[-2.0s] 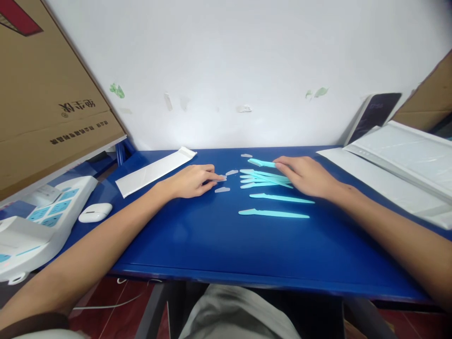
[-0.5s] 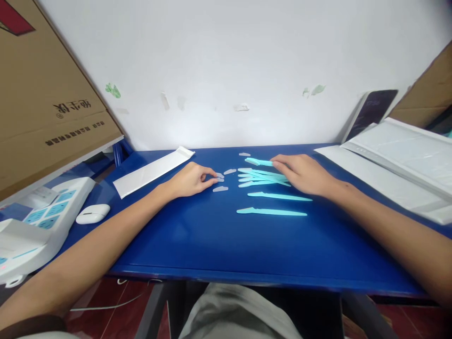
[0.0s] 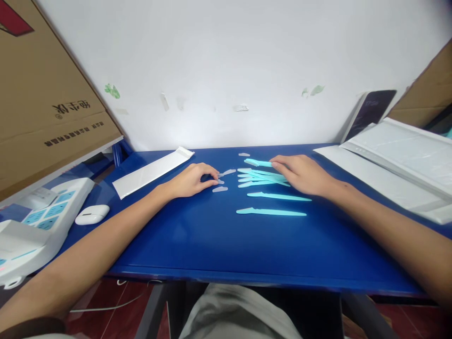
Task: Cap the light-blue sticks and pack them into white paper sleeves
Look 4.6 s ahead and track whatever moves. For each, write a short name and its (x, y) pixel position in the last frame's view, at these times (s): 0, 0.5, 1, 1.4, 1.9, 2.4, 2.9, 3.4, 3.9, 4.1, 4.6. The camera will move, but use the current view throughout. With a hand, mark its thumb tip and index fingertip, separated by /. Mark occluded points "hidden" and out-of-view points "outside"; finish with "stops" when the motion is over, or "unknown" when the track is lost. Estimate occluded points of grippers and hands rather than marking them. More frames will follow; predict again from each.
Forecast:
light-blue stick: (267, 164) (267, 164) (267, 164) (267, 165) (267, 167) (267, 166) (261, 172) (260, 173) stops
left hand: (219, 184)/(220, 183) (219, 181)/(221, 177) (220, 183)/(219, 183) (222, 184)/(219, 182) (219, 184)/(222, 187) (224, 192)/(227, 190) (225, 189)/(227, 181) (226, 186)/(228, 181) (228, 187)/(228, 180) (227, 185)/(227, 183) (224, 185)/(232, 184)
right hand: (274, 164)/(268, 168) (274, 163)/(269, 168) (274, 164)/(268, 167) (274, 165)/(268, 168) (273, 166)/(268, 169) (273, 165)/(268, 169) (269, 171)/(263, 173) (267, 173)/(260, 175) stops

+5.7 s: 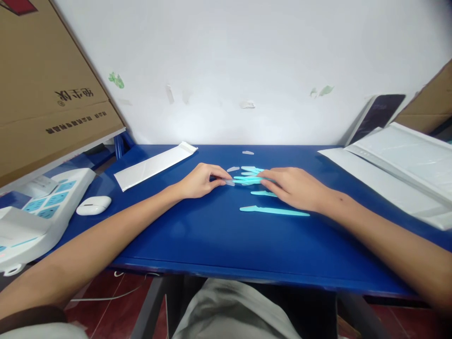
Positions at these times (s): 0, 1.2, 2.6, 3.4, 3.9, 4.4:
light-blue stick: (256, 179) (253, 183) (255, 179) (276, 162) (271, 173) hidden
small clear plastic cap: (230, 182) (230, 182) (236, 176) (258, 158) hidden hidden
small clear plastic cap: (230, 184) (230, 185) (236, 178) (258, 161) hidden hidden
left hand: (228, 183)/(234, 182) (229, 185)/(233, 181) (233, 174)/(232, 181) (230, 175)/(237, 166) (229, 176)/(234, 177) (235, 167)/(233, 168)
right hand: (263, 183)/(259, 184) (261, 182)/(257, 184) (258, 184)/(256, 192) (281, 166)/(282, 172) (272, 176)/(272, 177) (275, 179)/(279, 176)

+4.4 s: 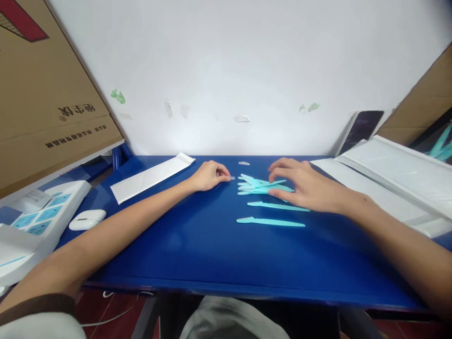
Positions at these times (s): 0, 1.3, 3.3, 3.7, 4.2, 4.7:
light-blue stick: (278, 206) (278, 206) (258, 213) (251, 207) (253, 191) (256, 202)
light-blue stick: (271, 222) (271, 222) (258, 217) (252, 208) (253, 195) (254, 204)
small clear plastic cap: (230, 178) (234, 201) (224, 195) (221, 191) stops
small clear plastic cap: (244, 163) (239, 201) (224, 198) (221, 194) stops
left hand: (231, 178)/(230, 179) (238, 207)/(237, 202) (222, 196)/(225, 196) (217, 195)/(222, 194) (215, 193)/(219, 193) (214, 194)/(213, 196)
right hand: (270, 190)/(274, 187) (241, 208)/(241, 206) (274, 217)/(278, 229) (261, 211)/(257, 213) (261, 195)/(254, 195) (258, 204)/(253, 206)

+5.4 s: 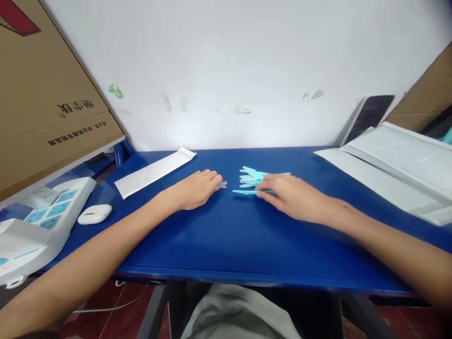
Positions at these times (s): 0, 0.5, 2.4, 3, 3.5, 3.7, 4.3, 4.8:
white paper sleeve: (155, 172) (155, 172) (156, 168) (201, 185) (169, 162) (169, 158) (205, 184) (208, 188)
bunch of light-blue sticks: (256, 176) (256, 176) (266, 181) (269, 185) (278, 158) (292, 146) (265, 172) (259, 174)
small clear plastic cap: (223, 184) (225, 193) hidden hidden hidden hidden hidden hidden
small clear plastic cap: (222, 186) (225, 196) hidden hidden hidden hidden hidden hidden
left hand: (220, 188)/(217, 190) (224, 197)/(224, 194) (182, 173)/(176, 155) (219, 200)/(223, 172) (187, 153)/(181, 140) (183, 151)/(179, 137) (217, 192)/(219, 169) (231, 193)/(228, 168)
right hand: (259, 192)/(256, 196) (258, 191)/(246, 188) (269, 188)/(269, 177) (281, 189)/(276, 189) (280, 167)/(284, 167) (284, 155)/(297, 163) (273, 174)/(280, 178) (266, 179)/(268, 176)

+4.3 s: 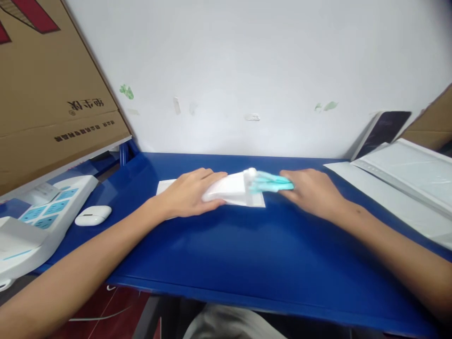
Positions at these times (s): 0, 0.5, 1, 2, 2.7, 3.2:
white paper sleeve: (212, 193) (215, 198) (204, 210) hidden (248, 185) (252, 157)
bunch of light-blue sticks: (274, 183) (267, 185) (261, 202) hidden hidden hidden
left hand: (222, 201)/(225, 176) (238, 203)/(234, 176) (247, 222)/(246, 185) (227, 139)/(229, 115) (235, 191)/(242, 177) (237, 158)/(239, 151)
right hand: (282, 186)/(289, 190) (274, 191)/(277, 187) (270, 208)/(265, 208) outside/(248, 26) (270, 191)/(262, 181) (271, 160)/(266, 159)

